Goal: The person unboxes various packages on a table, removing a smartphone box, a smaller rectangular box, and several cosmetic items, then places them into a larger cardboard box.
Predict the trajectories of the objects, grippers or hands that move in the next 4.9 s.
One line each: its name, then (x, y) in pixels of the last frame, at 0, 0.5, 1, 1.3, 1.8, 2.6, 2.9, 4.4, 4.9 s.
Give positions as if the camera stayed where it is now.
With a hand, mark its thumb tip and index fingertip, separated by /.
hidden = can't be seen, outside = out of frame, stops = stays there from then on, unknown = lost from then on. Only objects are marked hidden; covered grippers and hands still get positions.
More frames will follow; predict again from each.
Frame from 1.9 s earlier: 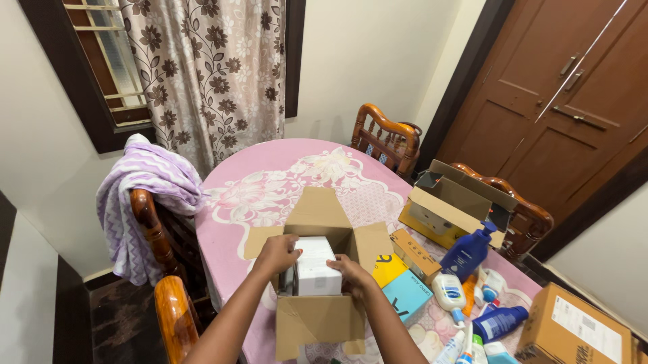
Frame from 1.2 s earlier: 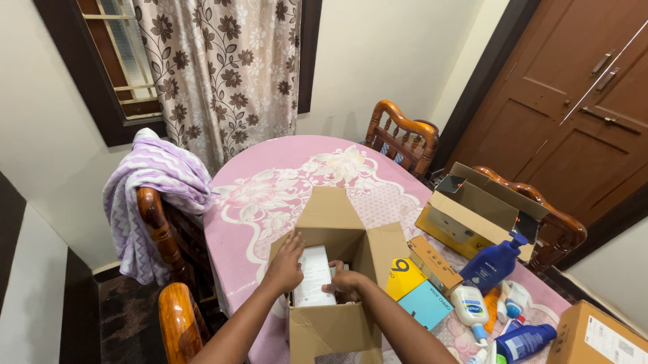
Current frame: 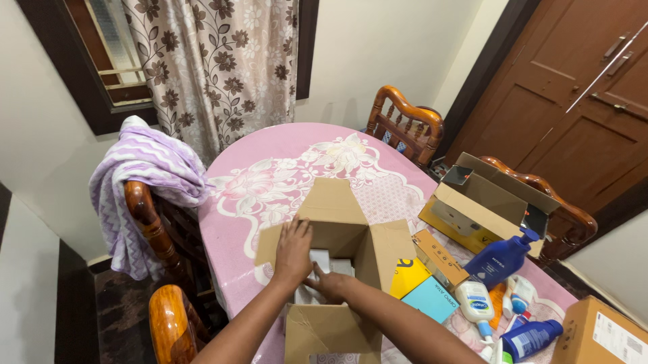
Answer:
left hand: (307, 258)/(310, 229) (308, 267)/(309, 233) (313, 269)/(310, 233) (302, 259)/(314, 233) (300, 265)/(312, 239) (354, 277)/(354, 242) (391, 294)/(397, 261) (407, 346)/(403, 324) (416, 355)/(407, 306)
right hand: (328, 306)/(300, 280) (323, 307)/(298, 287) (324, 308)/(309, 281) (329, 276)/(332, 267) (344, 327)/(357, 321) (397, 315)/(395, 306) (437, 329)/(435, 320) (425, 350)/(426, 325) (432, 356)/(432, 336)

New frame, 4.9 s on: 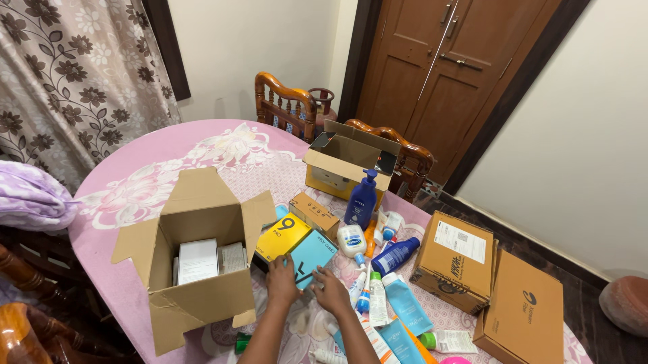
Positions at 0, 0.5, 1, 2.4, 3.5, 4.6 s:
turquoise smartphone box: (310, 257) (315, 258) (315, 262) (312, 247) (234, 214) (226, 224)
left hand: (301, 292)/(287, 255) (303, 296)/(293, 256) (309, 299)/(306, 263) (310, 266)/(285, 249) (198, 236)/(187, 226) (224, 264)/(224, 255)
right hand: (312, 288)/(312, 272) (310, 265)/(336, 265) (311, 260)/(336, 270) (310, 252)/(327, 237) (222, 224)/(261, 206) (211, 230)/(246, 215)

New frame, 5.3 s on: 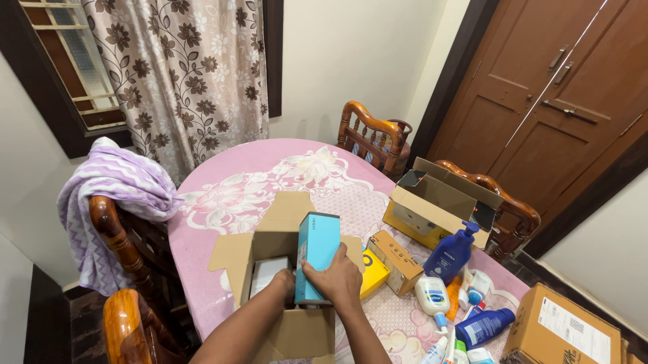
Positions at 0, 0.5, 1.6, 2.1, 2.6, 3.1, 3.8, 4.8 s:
white smartphone box: (268, 274) (267, 277) (271, 284) (250, 301) stops
turquoise smartphone box: (318, 258) (316, 258) (302, 266) (305, 263) (305, 266) (295, 274) (289, 284) (265, 287)
large open brown cardboard box: (291, 282) (291, 282) (291, 282) (290, 286) (296, 288) (288, 293) stops
left hand: (301, 306)/(297, 289) (275, 299)/(268, 270) (277, 285)/(273, 266) (270, 240)/(274, 231) (275, 231)/(276, 234) (268, 235)/(273, 230) (269, 241)/(268, 231) (254, 270)/(257, 245)
right hand: (304, 264)/(339, 251) (300, 268)/(334, 252) (297, 280)/(321, 234) (301, 276)/(328, 235) (299, 273)/(314, 228) (292, 283)/(298, 235) (279, 293)/(291, 258) (262, 317)/(274, 260)

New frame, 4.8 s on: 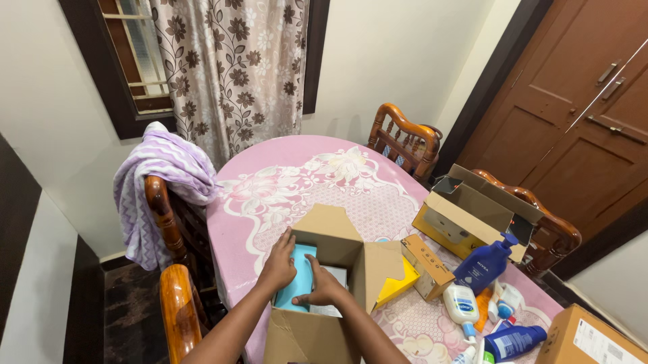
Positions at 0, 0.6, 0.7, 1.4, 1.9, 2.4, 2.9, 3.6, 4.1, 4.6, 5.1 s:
left hand: (289, 261)/(293, 236) (294, 268)/(301, 245) (296, 269)/(307, 254) (314, 302)/(310, 277) (312, 302)/(310, 277) (305, 311)/(307, 265) (300, 311)/(305, 265) (293, 296)/(298, 269) (286, 276)/(282, 266) stops
right hand: (294, 306)/(308, 253) (312, 288)/(317, 258) (320, 281)/(319, 265) (331, 293)/(317, 289) (331, 295)/(318, 284) (326, 287)/(317, 281) (334, 294)/(334, 268) (307, 308)/(313, 268) (294, 316)/(294, 274) (291, 317)/(291, 278) (321, 293)/(326, 263)

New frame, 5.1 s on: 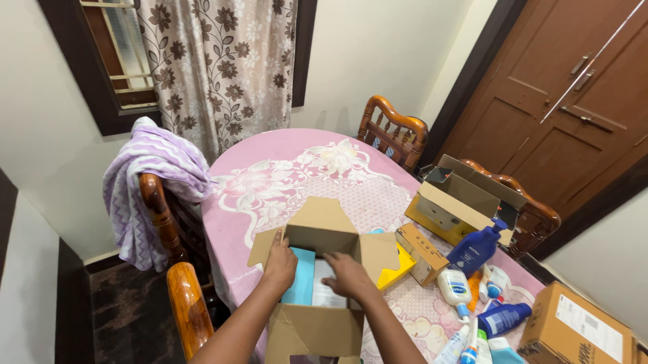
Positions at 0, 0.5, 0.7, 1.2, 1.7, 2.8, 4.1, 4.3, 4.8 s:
left hand: (289, 270)/(283, 262) (291, 257)/(299, 245) (294, 253)/(302, 237) (294, 252)/(301, 239) (294, 253)/(303, 240) (287, 259)/(292, 247) (369, 270)/(361, 248) stops
right hand: (323, 282)/(327, 253) (313, 277)/(322, 266) (288, 283)/(318, 260) (285, 287)/(289, 260) (292, 297)/(292, 278) (350, 263)/(349, 254) (354, 284)/(357, 267) (361, 289)/(362, 273) (372, 302)/(399, 274)

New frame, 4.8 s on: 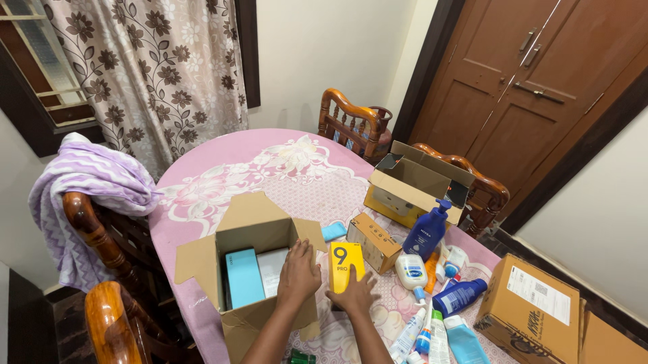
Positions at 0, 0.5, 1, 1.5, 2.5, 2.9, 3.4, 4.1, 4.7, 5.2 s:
yellow and black smartphone box: (346, 269) (347, 266) (348, 232) (279, 249) (272, 247) (273, 248) (274, 246) (278, 253) (280, 258) (277, 260)
left hand: (317, 266)/(308, 245) (317, 266)/(308, 244) (305, 252)/(303, 240) (264, 237)/(259, 234) (267, 234)/(249, 239) (269, 234)/(250, 233) (276, 241)/(251, 237) (282, 262)/(252, 245) (284, 281)/(271, 255) (284, 286)/(267, 268)
right hand: (328, 297)/(355, 266) (354, 270)/(361, 263) (371, 249)/(362, 234) (298, 241)/(293, 253) (270, 282)/(291, 252) (277, 294)/(297, 252) (281, 284)/(298, 253) (280, 280)/(294, 251) (294, 281)/(285, 256) (293, 277)/(286, 254)

